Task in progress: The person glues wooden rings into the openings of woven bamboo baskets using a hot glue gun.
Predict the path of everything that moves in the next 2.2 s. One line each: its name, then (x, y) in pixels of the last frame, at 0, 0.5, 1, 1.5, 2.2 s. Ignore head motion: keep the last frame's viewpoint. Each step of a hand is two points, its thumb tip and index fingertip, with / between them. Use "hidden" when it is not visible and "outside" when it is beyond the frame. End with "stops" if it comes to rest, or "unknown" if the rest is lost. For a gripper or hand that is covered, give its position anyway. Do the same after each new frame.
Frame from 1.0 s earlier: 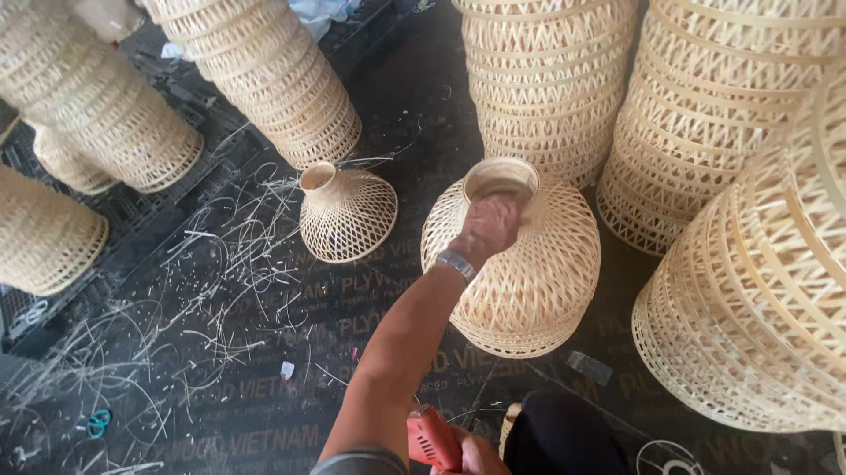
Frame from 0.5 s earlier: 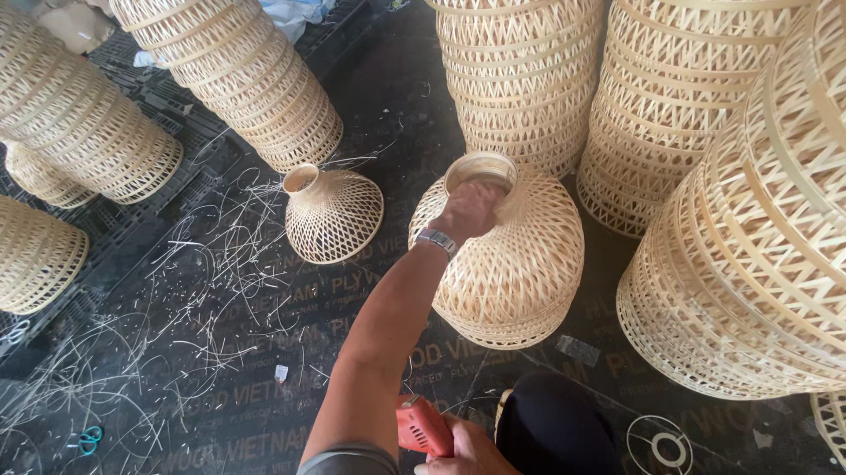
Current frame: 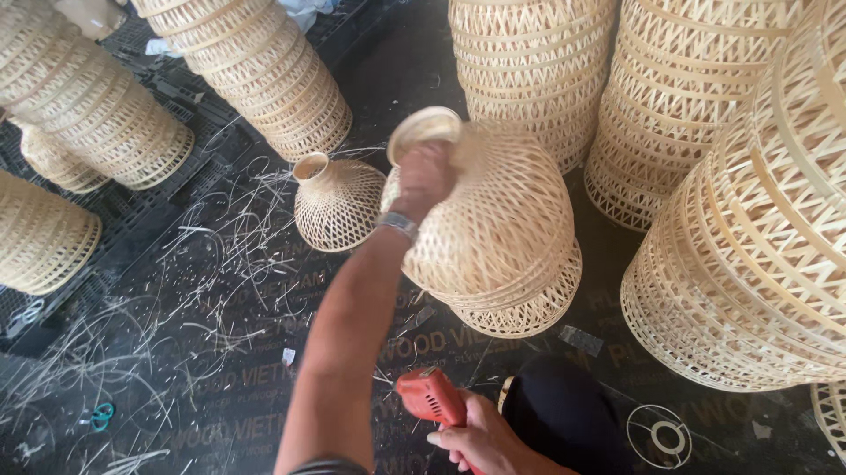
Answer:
large woven bamboo basket with neck: (478, 211) (297, 239) (281, 332) (302, 346) (304, 352)
red glue gun: (434, 400) (454, 360) (455, 321) (478, 333) (461, 334)
left hand: (459, 167)/(437, 147) (205, 224)/(186, 236) (188, 368)/(187, 377) (211, 373)/(211, 377) (208, 379)/(207, 392)
right hand: (433, 438)/(427, 395) (460, 381)/(461, 376) (469, 319)/(461, 314) (491, 334)/(482, 334) (378, 306)/(372, 323)

